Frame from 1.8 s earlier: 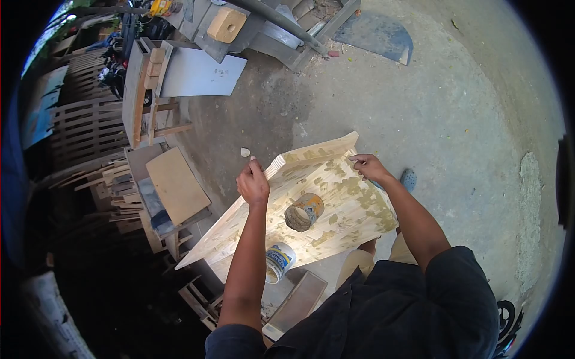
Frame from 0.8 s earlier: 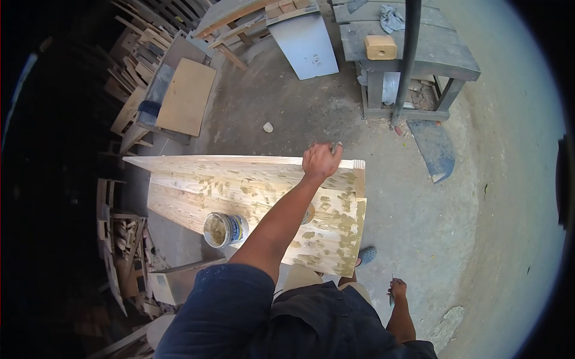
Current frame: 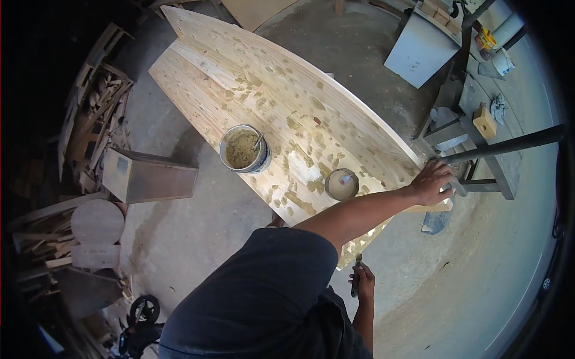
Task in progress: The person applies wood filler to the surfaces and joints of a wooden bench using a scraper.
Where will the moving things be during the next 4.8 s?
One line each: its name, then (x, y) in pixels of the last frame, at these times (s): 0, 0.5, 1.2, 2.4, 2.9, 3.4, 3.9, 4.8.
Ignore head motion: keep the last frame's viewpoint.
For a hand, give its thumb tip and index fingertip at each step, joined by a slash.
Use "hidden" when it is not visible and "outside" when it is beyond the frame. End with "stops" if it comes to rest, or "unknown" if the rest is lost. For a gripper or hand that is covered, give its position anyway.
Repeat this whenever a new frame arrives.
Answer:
green-handled metal scraper: (357, 274) (243, 164) hidden (390, 231) (385, 222) (380, 229) (406, 234) (410, 224)
left hand: (447, 190)/(443, 180) (215, 197)/(217, 197) (213, 258)/(216, 261) (454, 167)/(446, 160) (451, 170)/(436, 160) (451, 171)/(435, 162) (449, 170)/(432, 163) (447, 168)/(429, 163)
right hand: (360, 267)/(358, 263) (244, 164)/(245, 163) (237, 152)/(240, 157) (391, 230)/(388, 226) (383, 223)/(385, 218) (386, 218)/(386, 218) (410, 228)/(409, 221) (408, 226)/(412, 217)

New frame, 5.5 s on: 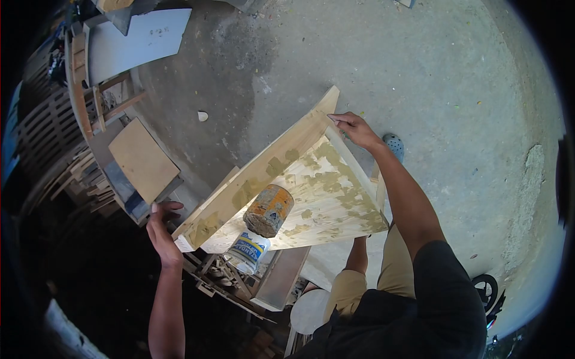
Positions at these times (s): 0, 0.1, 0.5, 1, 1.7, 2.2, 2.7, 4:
green-handled metal scraper: (340, 122) (335, 121) (328, 122) (324, 114) (307, 112) (309, 110) (337, 124) (328, 116)
right hand: (337, 122)/(330, 116) (333, 124)/(325, 117) (332, 126)/(324, 119) (325, 120)/(316, 111) (312, 106)/(304, 105) (301, 107)/(300, 112) (332, 116)/(328, 112) (328, 117)/(323, 110)

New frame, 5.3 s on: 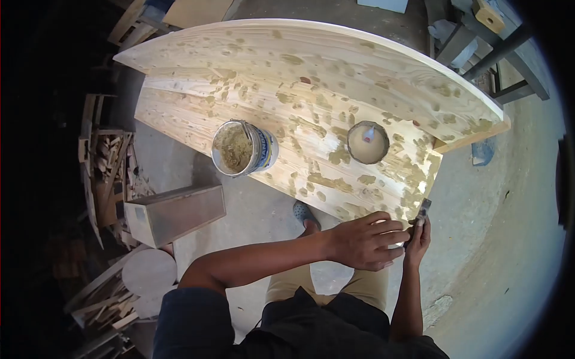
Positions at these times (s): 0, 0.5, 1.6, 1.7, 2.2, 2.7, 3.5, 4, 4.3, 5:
green-handled metal scraper: (420, 221) (214, 157) (295, 183) (342, 195) (464, 195) (445, 159) (437, 158) stops
left hand: (387, 256)/(399, 244) (241, 275)/(240, 276) (187, 155)/(192, 149) (206, 116)/(211, 108) (508, 92)/(492, 86) (498, 84)/(475, 91) (495, 82)/(472, 95) (498, 86)/(473, 94) stops
right hand: (419, 222)/(419, 215) (218, 158)/(224, 156) (300, 190)/(297, 181) (346, 203)/(340, 193) (467, 193)/(462, 188) (444, 159)/(444, 153) (437, 163)/(437, 153) (438, 159)/(439, 150) stops

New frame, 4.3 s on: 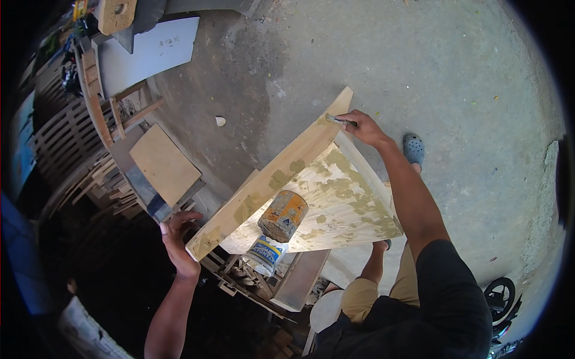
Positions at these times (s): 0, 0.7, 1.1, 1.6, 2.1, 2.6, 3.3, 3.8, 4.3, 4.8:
green-handled metal scraper: (343, 121) (345, 115) (359, 135) (353, 138) (377, 169) (388, 187) (405, 206) (417, 222) (401, 221) (415, 225)
left hand: (160, 225)/(196, 218) (161, 224)/(197, 220) (162, 223)/(197, 220) (161, 223)/(197, 218) (163, 222)/(197, 219) (161, 222)/(195, 218) (155, 223)/(184, 215) (155, 219)/(153, 198) (152, 218)/(167, 193) (148, 211)/(155, 186)
right hand: (346, 128)/(337, 118) (346, 124)/(338, 117) (361, 141)/(353, 134) (362, 145)/(352, 138) (379, 176)/(373, 166) (391, 194)/(384, 185) (409, 215)/(403, 206) (416, 228)/(414, 218) (398, 225)/(396, 214) (415, 227)/(412, 216)

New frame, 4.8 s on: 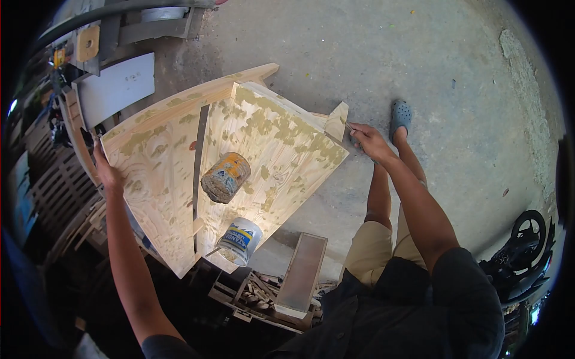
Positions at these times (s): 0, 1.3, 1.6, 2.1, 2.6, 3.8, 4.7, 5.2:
green-handled metal scraper: (354, 132) (346, 140) (338, 134) (357, 141) (360, 137) (350, 138) (354, 156) (349, 128)
left hand: (94, 146)/(104, 138) (98, 151)/(99, 145) stops
right hand: (352, 132)/(347, 126) (355, 145)/(343, 138) (350, 141)/(339, 134) (366, 150)/(356, 141) (364, 148)/(357, 137) (356, 142)/(348, 135) (350, 144)/(347, 150) (353, 133)/(347, 125)

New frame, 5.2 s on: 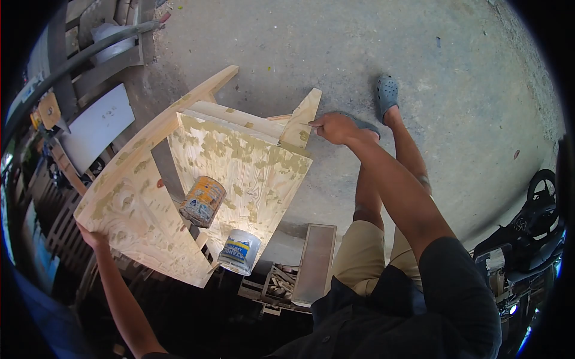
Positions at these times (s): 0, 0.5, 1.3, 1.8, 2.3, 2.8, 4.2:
green-handled metal scraper: (313, 126) (312, 143) (321, 150) (313, 138) (308, 145) stops
right hand: (318, 131)/(311, 123) (318, 150)/(313, 142) (322, 159)/(311, 146) (325, 147)/(313, 138) (325, 148)/(312, 144) (323, 155)/(312, 145) (326, 150)/(313, 143)

